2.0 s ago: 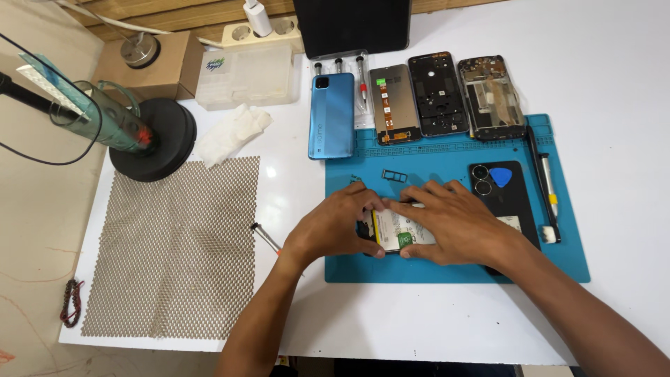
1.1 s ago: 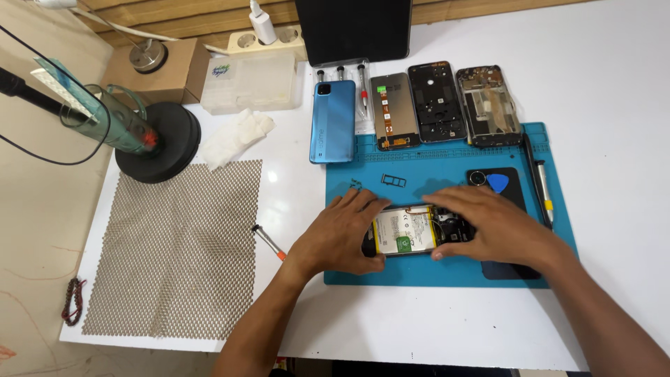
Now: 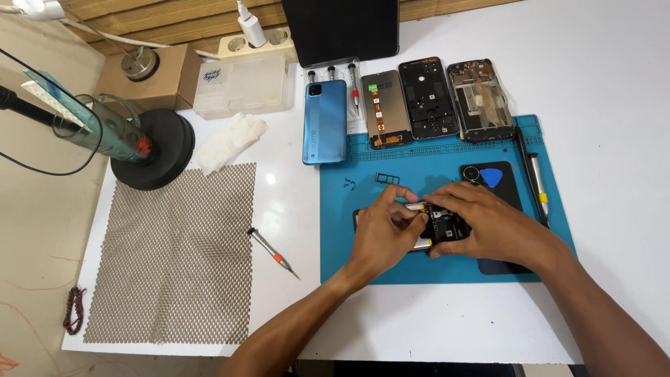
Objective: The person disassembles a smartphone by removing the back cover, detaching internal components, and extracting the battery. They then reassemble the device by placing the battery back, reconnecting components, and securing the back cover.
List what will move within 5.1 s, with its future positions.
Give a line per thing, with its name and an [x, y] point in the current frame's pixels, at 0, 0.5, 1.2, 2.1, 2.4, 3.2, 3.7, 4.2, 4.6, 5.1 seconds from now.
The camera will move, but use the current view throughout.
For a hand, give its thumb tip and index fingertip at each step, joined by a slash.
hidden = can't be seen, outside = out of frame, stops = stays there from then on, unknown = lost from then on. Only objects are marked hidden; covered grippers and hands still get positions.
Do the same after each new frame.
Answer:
precision screwdriver with orange band: [269, 249] [269, 249] [269, 249] [293, 229] [300, 224] [318, 154] [297, 156] [301, 157] [303, 158] [310, 159]
opened smartphone with exposed battery: [414, 225] [411, 226] [410, 222] [391, 226] stops
left hand: [423, 218]/[414, 202] [412, 226]/[394, 199] [390, 264]/[382, 202] [294, 222]/[266, 214] [307, 231]/[285, 212] [338, 159]/[298, 122] [318, 161]/[277, 129] [320, 161]/[279, 129] [322, 163]/[281, 130] [329, 163]/[287, 130]
right hand: [430, 266]/[426, 203] [436, 267]/[432, 197] [457, 197]/[462, 175] [410, 238]/[404, 212] [421, 232]/[421, 196] [430, 172]/[433, 161] [358, 185]/[356, 180] [358, 193]/[364, 187] [359, 191]/[365, 183] [365, 189]/[368, 178]

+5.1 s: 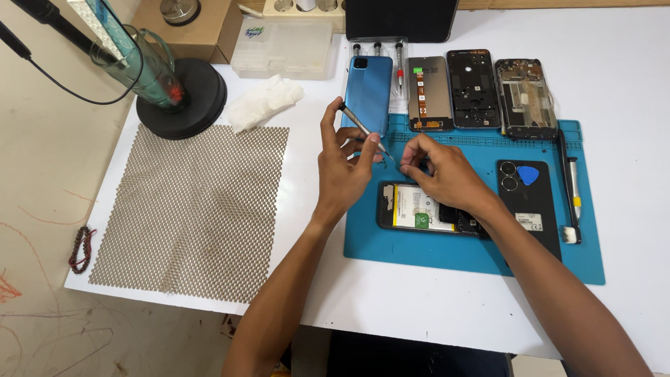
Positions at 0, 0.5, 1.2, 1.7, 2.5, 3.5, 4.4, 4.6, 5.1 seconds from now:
precision screwdriver with orange band: [363, 129] [368, 129] [377, 128] [382, 131] [387, 153] stops
tiny screw: hidden [402, 164] [410, 151] [411, 151] hidden hidden hidden hidden hidden
left hand: [374, 138]/[337, 98] [379, 138]/[340, 100] [390, 142]/[350, 106] [394, 145]/[356, 109] [390, 171]/[387, 125] [392, 171]/[396, 139] [397, 179]/[396, 136] [392, 176]/[395, 134] [395, 176]/[392, 129]
right hand: [402, 172]/[407, 162] [405, 164]/[409, 156] [416, 156]/[424, 145] [417, 156]/[424, 147] [404, 186]/[403, 177] [388, 179]/[396, 144] [395, 176]/[399, 172] [404, 173]/[399, 167] [427, 173]/[433, 164]

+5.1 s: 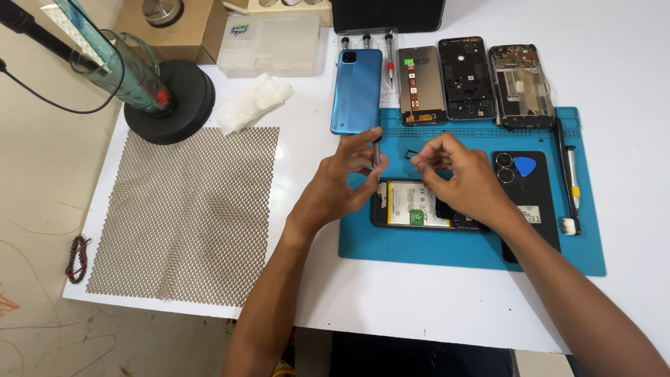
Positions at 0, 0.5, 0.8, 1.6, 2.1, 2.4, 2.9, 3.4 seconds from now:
precision screwdriver with orange band: [377, 156] [376, 156] [377, 157] [382, 154] [408, 152] [463, 157] [471, 158] [475, 161]
left hand: [384, 175]/[378, 127] [383, 176]/[378, 128] [383, 177]/[378, 128] [394, 173]/[366, 120] [416, 172]/[397, 117] [463, 181]/[470, 128] [469, 181]/[483, 129] [469, 181]/[489, 134]
right hand: [417, 170]/[424, 160] [405, 192]/[415, 171] [394, 197]/[406, 176] [400, 191]/[419, 162] [425, 182]/[439, 152] [482, 187]/[479, 157] [488, 194]/[485, 163] [486, 193]/[488, 163]

